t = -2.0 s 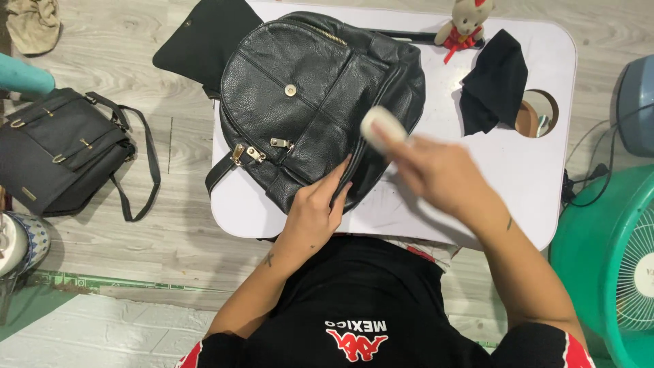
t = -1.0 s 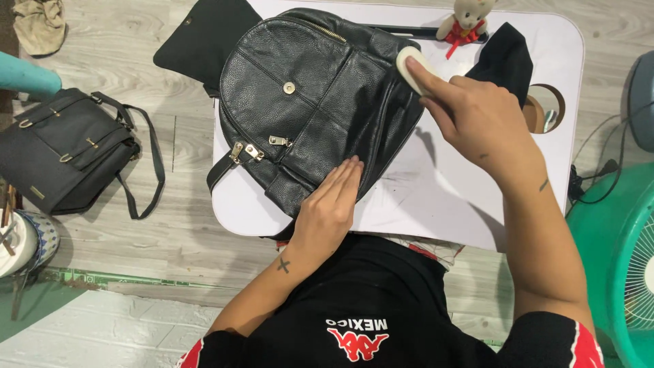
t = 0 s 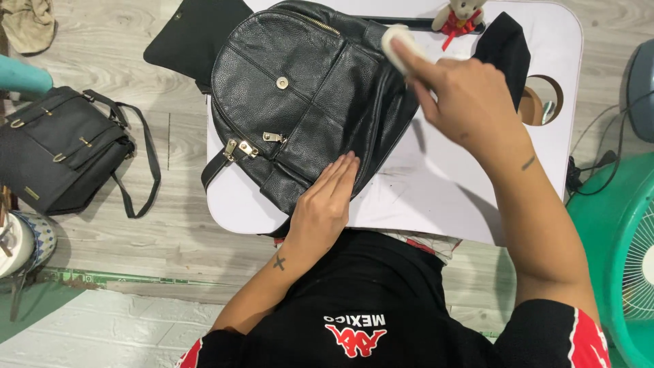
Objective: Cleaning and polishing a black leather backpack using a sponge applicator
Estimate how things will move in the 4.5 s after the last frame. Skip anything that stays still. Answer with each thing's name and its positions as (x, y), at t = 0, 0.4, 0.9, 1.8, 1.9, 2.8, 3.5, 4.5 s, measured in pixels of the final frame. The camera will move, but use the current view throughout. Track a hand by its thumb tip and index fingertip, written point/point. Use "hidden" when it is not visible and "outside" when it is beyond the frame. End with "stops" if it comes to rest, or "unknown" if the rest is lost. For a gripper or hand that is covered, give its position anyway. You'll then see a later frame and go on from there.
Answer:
black leather backpack: (313, 100) (312, 100) (315, 101) (317, 100) (318, 103) (334, 114) stops
white-handled polishing brush: (403, 50) (374, 144) (382, 115) (490, 48) (493, 47) (452, 63) (442, 66) (438, 72)
black cloth: (506, 49) (506, 49) (506, 49) (506, 49) (499, 102) (432, 102) (423, 78) (308, 52)
left hand: (338, 184)/(357, 161) (352, 176)/(350, 149) (341, 163)/(323, 124) (345, 166)/(324, 122) (349, 168)/(327, 124) (433, 169)/(444, 108) (418, 134)/(421, 72) (326, 79)/(321, 25)
right hand: (418, 83)/(396, 41) (395, 170)/(363, 142) (395, 137)/(373, 112) (494, 79)/(518, 86) (493, 82)/(517, 85) (449, 94)/(459, 79) (447, 94)/(460, 93) (450, 101)/(458, 94)

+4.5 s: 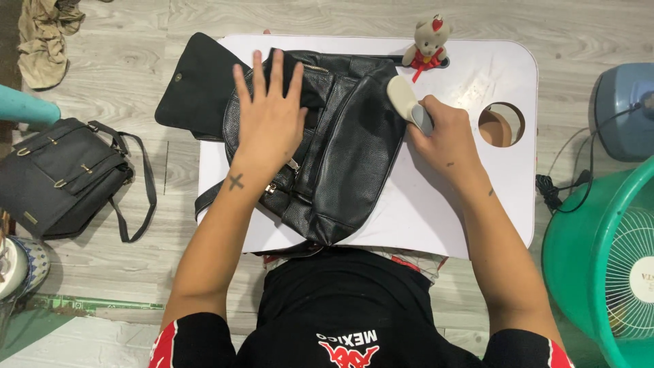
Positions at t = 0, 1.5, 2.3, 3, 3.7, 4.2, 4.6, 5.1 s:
white-handled polishing brush: (406, 101) (353, 140) (356, 90) (356, 150) (358, 194) (359, 105) (368, 163) (355, 163)
left hand: (306, 108)/(300, 63) (339, 206)/(322, 160) stops
right hand: (418, 126)/(424, 120) (365, 158)/(350, 135) (366, 112)/(355, 85) (365, 167)/(352, 141) (369, 211)/(354, 184) (365, 130)/(357, 100) (378, 183)/(364, 152) (362, 184)/(351, 156)

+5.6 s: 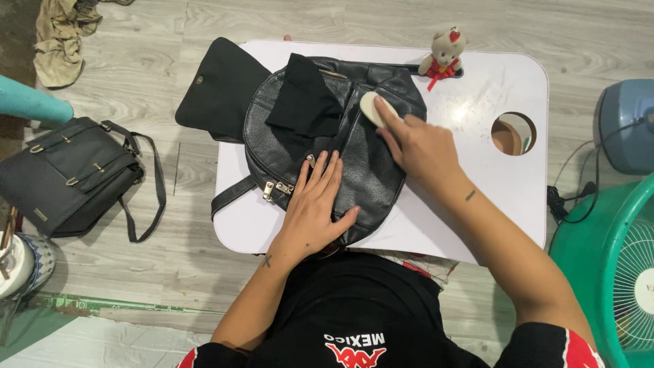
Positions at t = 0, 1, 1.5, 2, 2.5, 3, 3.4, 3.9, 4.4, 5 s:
white-handled polishing brush: (377, 109) (373, 196) (367, 117) (383, 140) (368, 190) (384, 101) (373, 184) (399, 162) (423, 142) (421, 142)
black cloth: (304, 99) (304, 99) (304, 99) (304, 99) (304, 99) (304, 99) (304, 99) (321, 98) (364, 111) (377, 167)
left hand: (358, 210)/(340, 160) (360, 210)/(342, 161) (358, 210)/(341, 160) (358, 210)/(343, 161) (359, 209)/(343, 160) (358, 210)/(343, 161) (343, 183)/(337, 149) (307, 128)/(313, 104) (382, 168)/(400, 131) (382, 195)/(398, 176)
right hand: (382, 133)/(374, 101) (381, 215)/(369, 188) (374, 139)/(365, 111) (392, 160)/(382, 133) (375, 210)/(365, 185) (389, 123)/(382, 91) (384, 202)/(370, 175) (405, 184)/(396, 156) (430, 159)/(425, 129) (428, 157)/(424, 127)

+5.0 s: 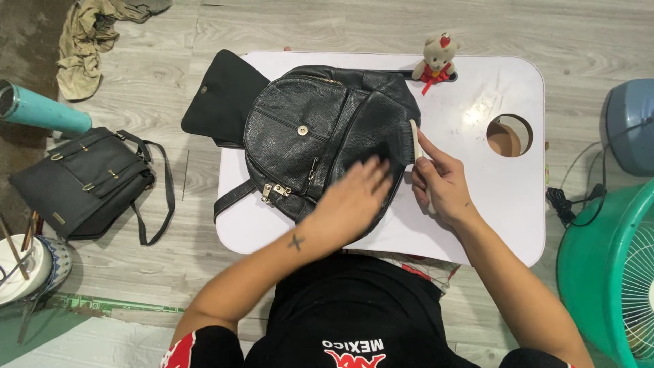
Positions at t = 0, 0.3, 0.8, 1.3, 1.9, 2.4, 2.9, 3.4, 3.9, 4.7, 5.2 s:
black leather backpack: (327, 149) (327, 149) (327, 149) (323, 147) (322, 146) (323, 148) (323, 148) (322, 148) (319, 148) (344, 161) (345, 164)
white-handled polishing brush: (412, 145) (416, 145) (431, 134) (369, 167) (382, 171) (431, 109) (411, 121) (374, 184) (401, 129) (354, 129) (358, 128)
black cloth: (370, 170) (368, 122) (369, 185) (378, 201) (384, 201) (385, 143) (383, 164) (346, 170) (346, 171) (359, 181) (332, 137)
left hand: (375, 197)/(391, 179) (373, 160)/(386, 137) (372, 216)/(397, 200) (389, 236)/(395, 209) (375, 224)/(390, 202) (385, 163)/(394, 136) (368, 188)/(378, 162) (333, 197)/(342, 165) (330, 198)/(339, 167) (340, 207)/(353, 177) (328, 158)/(331, 129)
right hand: (419, 159)/(414, 131) (423, 159)/(418, 130) (437, 148)/(440, 119) (389, 183)/(364, 165) (396, 184)/(375, 169) (438, 124)/(442, 92) (416, 145)/(413, 116) (386, 197)/(367, 179) (409, 149)/(395, 123) (362, 150)/(350, 122) (365, 149)/(355, 119)

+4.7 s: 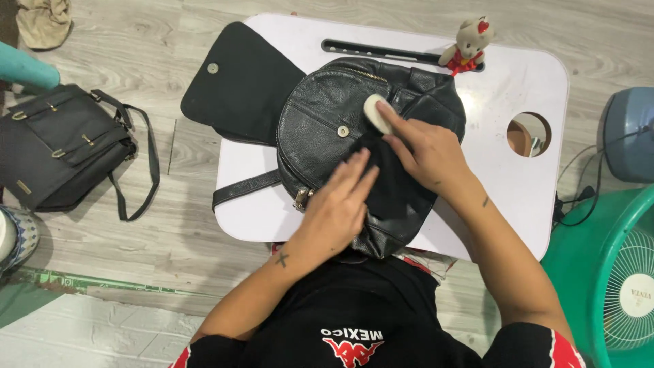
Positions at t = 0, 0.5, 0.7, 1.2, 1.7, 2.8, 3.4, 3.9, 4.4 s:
white-handled polishing brush: (380, 114) (385, 114) (384, 113) (351, 108) (343, 137) (453, 177) (459, 158) (478, 120) (485, 92)
black cloth: (383, 174) (352, 121) (353, 128) (323, 154) (319, 155) (366, 146) (375, 148) (405, 189) (412, 184)
left hand: (359, 200)/(377, 168) (345, 144)/(351, 111) (336, 148)/(348, 125) (301, 172)/(314, 152) (301, 173)/(314, 152) (356, 167)/(366, 143) (388, 189)/(383, 149) (440, 247)/(454, 200) (444, 240)/(445, 190)
right hand: (386, 138)/(377, 107) (389, 138)/(383, 104) (390, 138)/(382, 105) (356, 135)/(346, 111) (356, 158)/(344, 141) (471, 190)/(461, 164) (448, 176)/(453, 163) (472, 148)/(461, 129) (470, 109)/(464, 90)

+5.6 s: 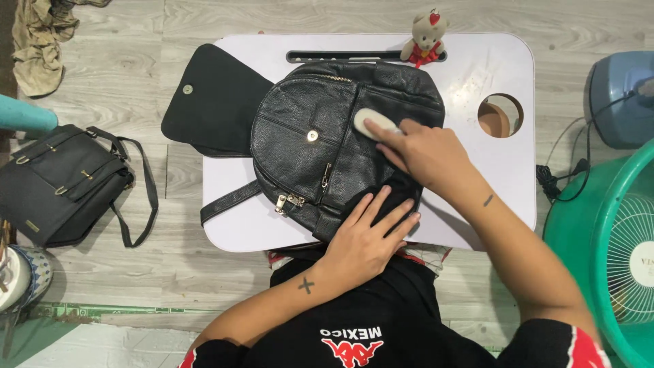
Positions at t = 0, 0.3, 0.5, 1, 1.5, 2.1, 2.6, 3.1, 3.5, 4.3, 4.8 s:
white-handled polishing brush: (376, 126) (385, 109) (366, 133) (360, 163) (380, 104) (372, 91) (349, 123) (363, 104) (362, 122) (381, 160) (354, 147)
black cloth: (388, 200) (386, 200) (383, 204) (387, 206) (390, 200) (390, 198) (389, 206) (386, 204) (347, 152) (290, 124) (286, 146)
left hand: (406, 240)/(420, 214) (405, 239)/(419, 214) (405, 238)/(418, 214) (404, 236)/(417, 215) (405, 239)/(417, 216) (404, 239)/(416, 215) (404, 236)/(416, 216) (400, 239)/(413, 214) (316, 161)/(349, 155) (288, 170)/(267, 126) (298, 220)/(266, 151)
right hand: (383, 147)/(373, 130) (393, 131)/(388, 123) (373, 155)/(366, 148) (372, 175)/(365, 175) (389, 123)/(381, 101) (377, 110)/(369, 82) (359, 146)/(348, 121) (374, 125)/(362, 97) (375, 140)/(361, 108) (367, 189)/(382, 126) (346, 171)/(350, 127)

